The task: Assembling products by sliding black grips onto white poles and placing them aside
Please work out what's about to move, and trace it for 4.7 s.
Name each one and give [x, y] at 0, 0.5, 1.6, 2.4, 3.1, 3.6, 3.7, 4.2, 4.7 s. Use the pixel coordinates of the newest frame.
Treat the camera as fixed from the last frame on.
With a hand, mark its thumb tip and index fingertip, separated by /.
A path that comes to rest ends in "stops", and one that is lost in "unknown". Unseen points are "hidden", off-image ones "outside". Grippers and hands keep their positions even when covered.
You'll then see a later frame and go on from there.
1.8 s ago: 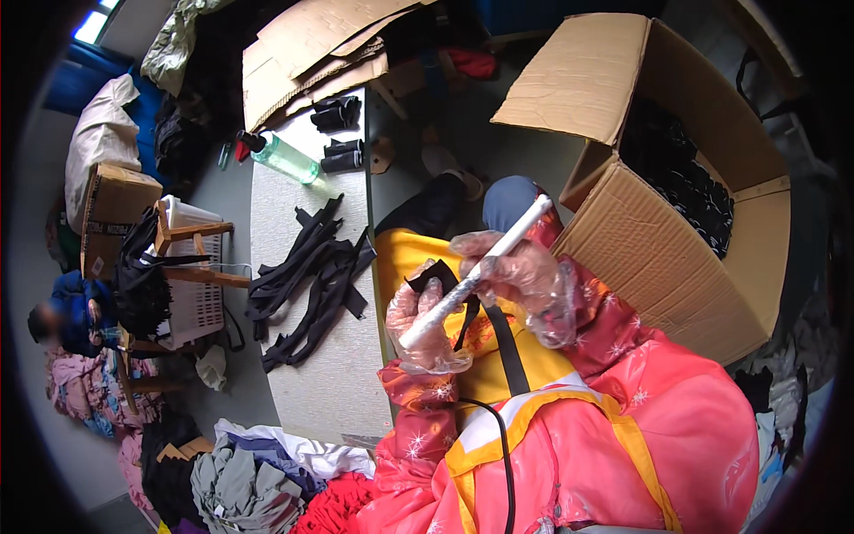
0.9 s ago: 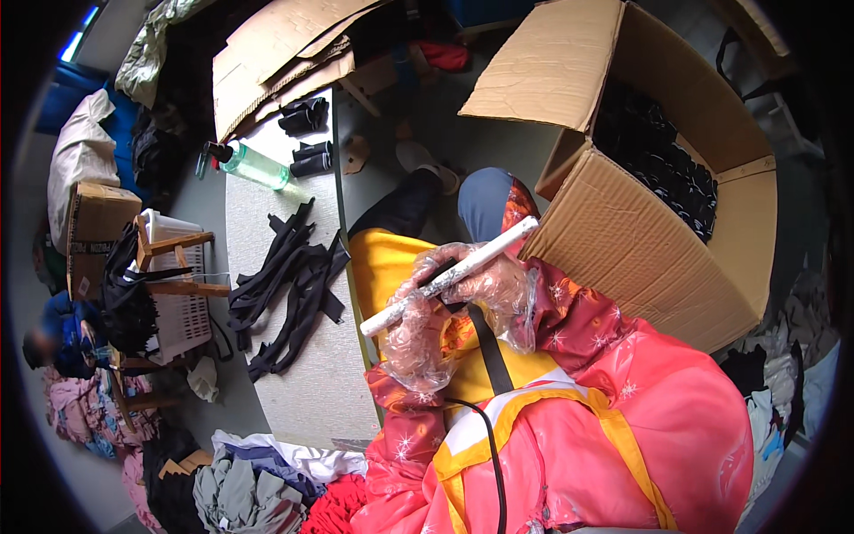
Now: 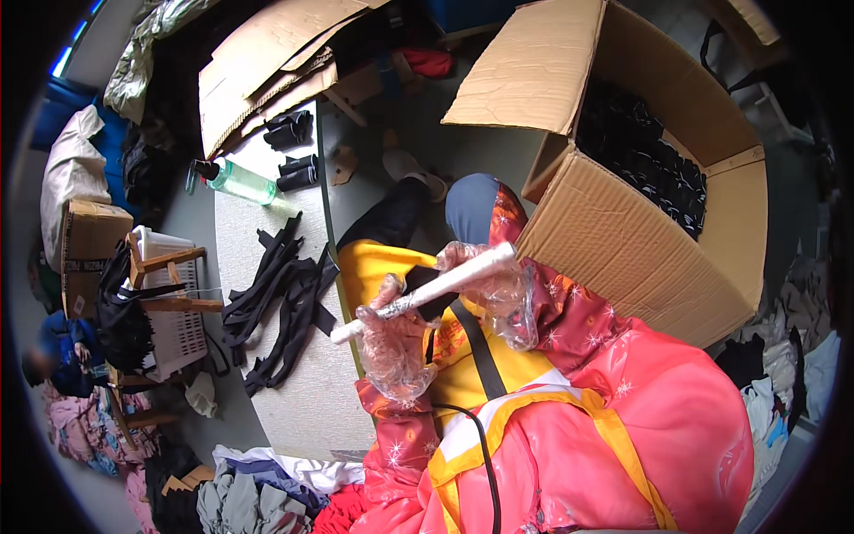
white pole: [423, 294] [416, 290] [406, 298] [399, 307] [396, 303] [393, 311] [392, 311] [397, 308] [403, 305]
left hand: [363, 311]/[391, 278] [353, 311]/[373, 272] [408, 297]/[408, 281] [397, 289]/[400, 271] [402, 299]/[405, 278] [406, 291]/[413, 282] [394, 290]/[404, 280] [377, 294]/[397, 285] [381, 306]/[402, 282]
right hand: [470, 277]/[442, 258] [465, 261]/[452, 241] [450, 265]/[452, 236] [449, 273]/[436, 229] [448, 283]/[435, 246] [437, 303]/[425, 284] [441, 295]/[428, 271] [453, 280]/[451, 256] [461, 293]/[467, 264]

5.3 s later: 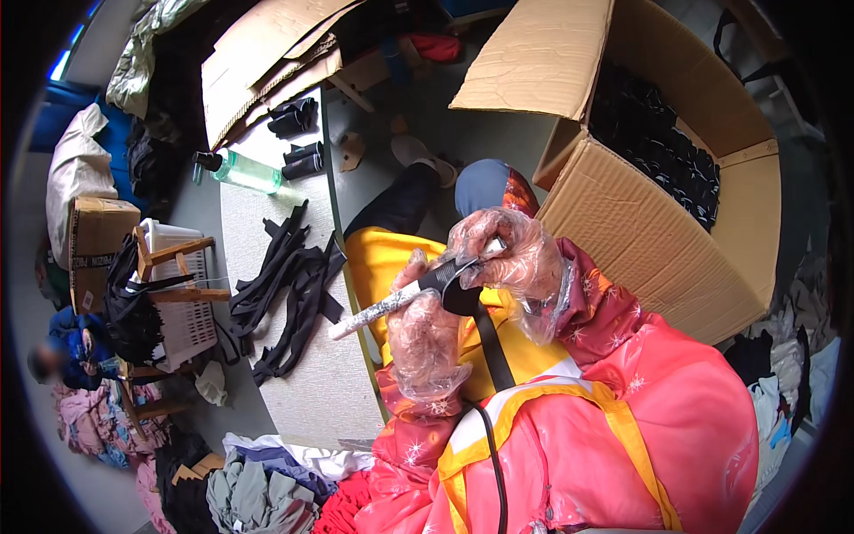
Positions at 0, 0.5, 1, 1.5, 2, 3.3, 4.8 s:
white pole: [415, 290] [407, 289] [402, 296] [405, 280] [398, 279] [380, 275] [383, 273]
black grip strip: [452, 287] [450, 284] [450, 294] [445, 302] [447, 291] [427, 272] [433, 252]
left hand: [428, 297]/[417, 254] [435, 289]/[425, 266] [444, 286]/[437, 269] [464, 309]/[441, 280] [429, 286]/[432, 268] [388, 261]/[403, 251] [399, 256]/[389, 238]
right hand: [468, 288]/[475, 258] [461, 275]/[468, 251] [455, 280]/[460, 257] [463, 279]/[464, 276] [460, 274]/[471, 251] [473, 263]/[471, 219] [440, 226]/[430, 217]

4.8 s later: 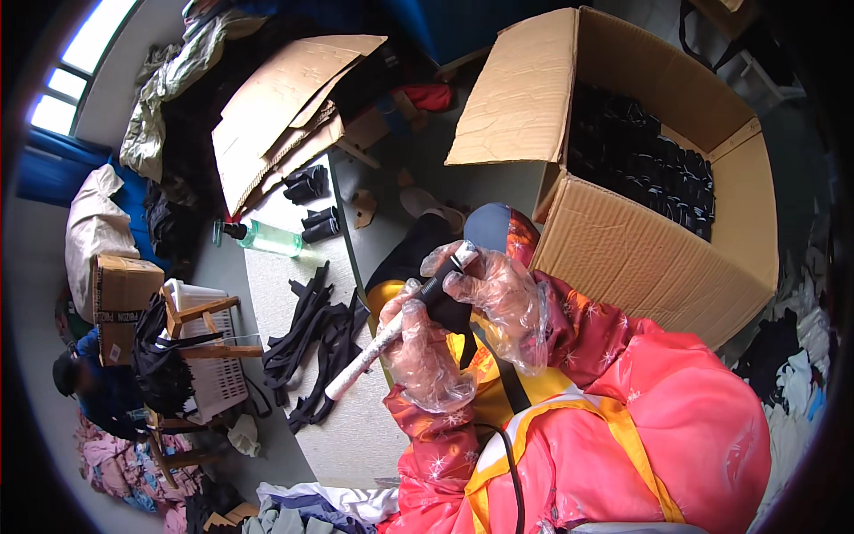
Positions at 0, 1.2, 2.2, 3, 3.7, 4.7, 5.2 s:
white pole: [402, 322] [403, 317] [406, 316] [379, 302] [377, 310] [355, 310] [338, 315]
black grip strip: [443, 299] [442, 291] [440, 294] [421, 276] [441, 277] [411, 287] [383, 283]
left hand: [415, 306]/[404, 291] [441, 310]/[417, 293] [413, 306]/[408, 290] [412, 292]/[396, 266] [441, 280]/[416, 254] [390, 282]/[388, 265] [383, 290]/[370, 269]
right hand: [445, 277]/[437, 269] [448, 278]/[442, 265] [453, 277]/[445, 255] [437, 246]/[428, 239] [464, 243]/[442, 244] [398, 267]/[391, 258] [386, 254]/[375, 258]

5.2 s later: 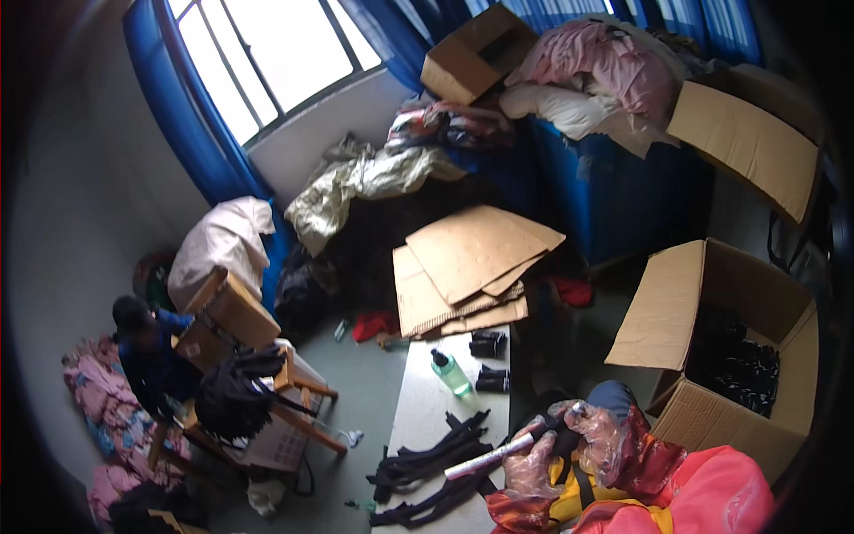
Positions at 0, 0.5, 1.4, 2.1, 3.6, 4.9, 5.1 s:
white pole: [512, 446] [502, 467] [524, 454] [540, 442] [522, 458] stops
black grip strip: [555, 431] [548, 439] [560, 441] [574, 428] [557, 444] stops
left hand: [550, 437]/[541, 421] [547, 442]/[535, 430] [548, 451]/[538, 433] [564, 441]/[552, 425] [550, 453]/[542, 443] [552, 449]/[537, 434] [550, 448]/[539, 433]
right hand: [572, 412]/[560, 413] [562, 425]/[552, 424] [570, 426]/[562, 421] [588, 417]/[579, 409] [564, 433]/[561, 424] stops

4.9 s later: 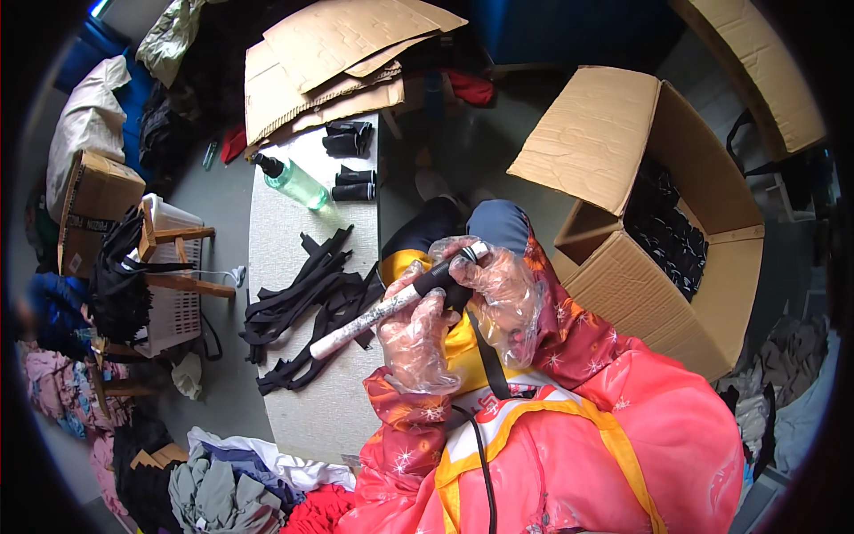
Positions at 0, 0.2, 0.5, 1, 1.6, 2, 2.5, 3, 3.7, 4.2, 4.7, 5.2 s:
black grip strip: [444, 282] [442, 282] [446, 280] [446, 278] [446, 279] [444, 274] [434, 273] [429, 280] [433, 277] [439, 274] [436, 274] [426, 280]
left hand: [435, 299]/[413, 271] [433, 299]/[416, 270] [432, 297]/[412, 273] [437, 298]/[416, 270] [435, 295]/[415, 268] [432, 291]/[415, 270] [431, 289]/[418, 265] [422, 290]/[413, 269] [426, 283]/[419, 263] [427, 279]/[418, 260] [424, 282]/[414, 260] [411, 287]/[400, 267]
right hand: [456, 265]/[446, 254] [452, 270]/[444, 250] [464, 260]/[448, 248] [462, 258]/[449, 248] [458, 271]/[447, 255] [456, 262]/[444, 244] [442, 256]/[440, 240] [432, 265]/[425, 264] [443, 256]/[433, 251] [450, 250]/[446, 251] [459, 246]/[444, 246] [431, 260]/[426, 252]

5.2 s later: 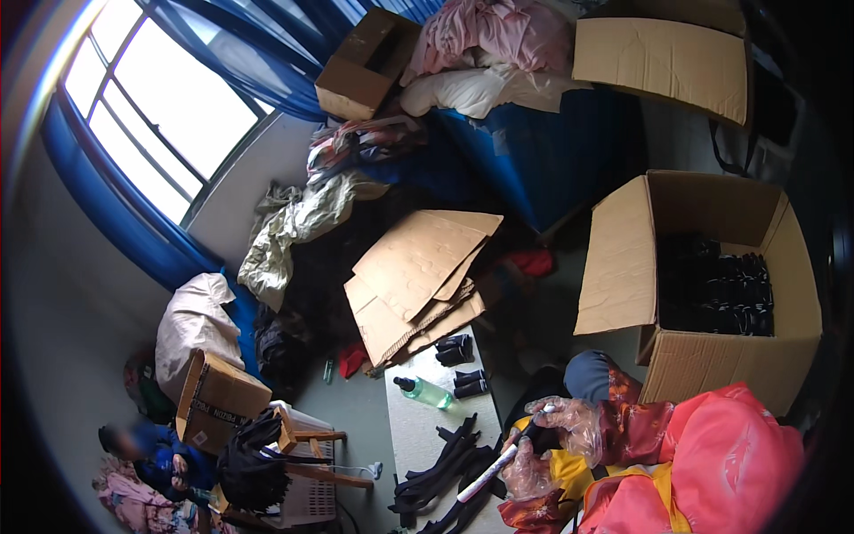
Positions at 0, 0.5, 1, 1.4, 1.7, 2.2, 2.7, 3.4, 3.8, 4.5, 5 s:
black grip strip: [535, 434] [530, 439] [540, 443] [538, 446] [541, 444] [544, 448] [544, 442] [542, 447] [546, 444] stops
left hand: [525, 442]/[515, 431] [522, 444]/[519, 432] [532, 452]/[522, 440] [535, 453]/[520, 442] [539, 455]/[525, 440] [535, 457]/[521, 444] [540, 457]/[539, 446] [531, 456]/[523, 445] [542, 457]/[539, 446] [534, 457]/[528, 441] [544, 457]/[533, 443]
right hand: [535, 419]/[531, 415] [542, 423]/[534, 413] [543, 431]/[537, 425] [543, 433]/[534, 428] [547, 436]/[538, 425] [548, 437]/[542, 433] [548, 435]/[543, 423] [549, 432]/[541, 422] [550, 435]/[542, 425] [553, 440]/[543, 426] [551, 438]/[543, 434]

